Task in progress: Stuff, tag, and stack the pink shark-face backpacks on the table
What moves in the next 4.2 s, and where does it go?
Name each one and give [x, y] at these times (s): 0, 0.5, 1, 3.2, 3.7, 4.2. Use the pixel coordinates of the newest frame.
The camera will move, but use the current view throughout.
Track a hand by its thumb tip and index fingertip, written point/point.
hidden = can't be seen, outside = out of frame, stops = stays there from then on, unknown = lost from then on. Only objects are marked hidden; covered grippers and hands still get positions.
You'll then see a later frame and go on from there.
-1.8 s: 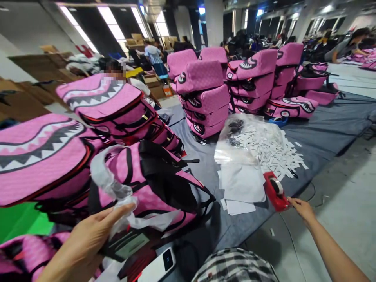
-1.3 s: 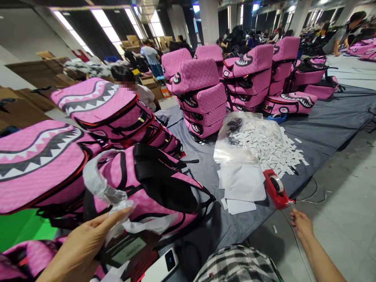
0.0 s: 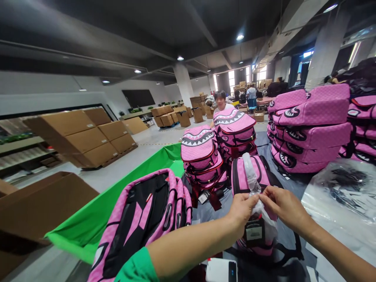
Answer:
pink shark-face backpack: [256, 196] [254, 201] [254, 197] [273, 213] [264, 199] [260, 195]
black hang tag: [254, 230] [257, 237] [251, 246] hidden hidden hidden
left hand: [266, 195]/[260, 204] [261, 198]/[260, 203] [261, 198]/[257, 209] [259, 223]/[258, 227] [228, 177]/[228, 180] [223, 183]/[224, 188]
right hand: [261, 195]/[265, 204] [260, 199]/[264, 202] [254, 209]/[251, 209] [277, 224]/[272, 217] [245, 198]/[239, 194] [236, 192]/[238, 198]

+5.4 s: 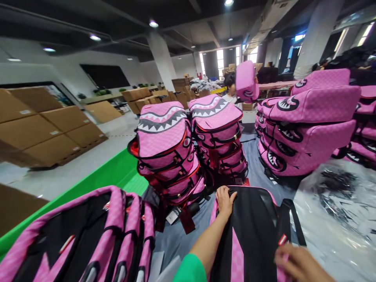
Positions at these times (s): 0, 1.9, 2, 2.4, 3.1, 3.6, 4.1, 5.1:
pink shark-face backpack: [250, 235] [247, 232] [247, 224] [243, 221] [248, 231] [244, 227] [243, 222] [251, 256]
left hand: [233, 191]/[231, 187] [267, 258]/[264, 246] unknown
right hand: [275, 233]/[278, 235] [250, 196]/[253, 190] [248, 196]/[250, 187] [249, 200]/[250, 189] [250, 205]/[251, 203] [243, 199]/[242, 199] [232, 196]/[229, 197] [249, 267]/[244, 245]

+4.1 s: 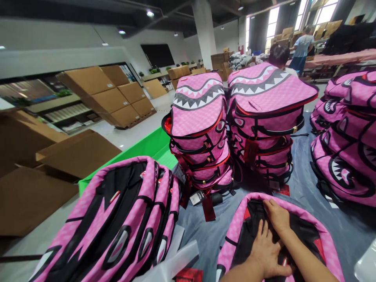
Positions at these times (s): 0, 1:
pink shark-face backpack: [276, 243] outside
left hand: [291, 272]/[290, 232] [282, 248]/[281, 229]
right hand: [264, 204]/[259, 202] outside/[273, 275]

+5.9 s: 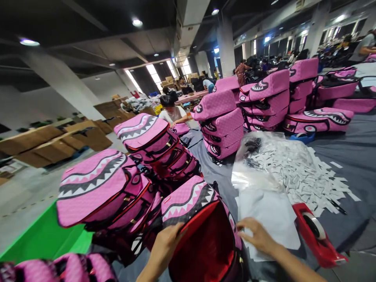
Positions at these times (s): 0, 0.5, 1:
small white desiccant packet: hidden [289, 188] [278, 186]
right hand: [240, 230]/[236, 227] [289, 190]/[290, 191] [276, 184]/[275, 184]

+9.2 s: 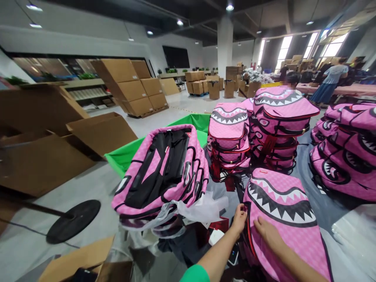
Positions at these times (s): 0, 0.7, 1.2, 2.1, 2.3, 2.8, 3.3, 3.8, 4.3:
pink shark-face backpack: [283, 223] [281, 223] [287, 227] [283, 244] [279, 240] [316, 245] [359, 268] outside [360, 271]
left hand: [247, 213]/[247, 206] [242, 225]/[242, 229] unknown
right hand: [259, 234]/[251, 233] [250, 204]/[249, 208] [276, 260]/[265, 253] [329, 243]/[325, 246] outside/[333, 279] outside outside outside [321, 218]/[326, 225]

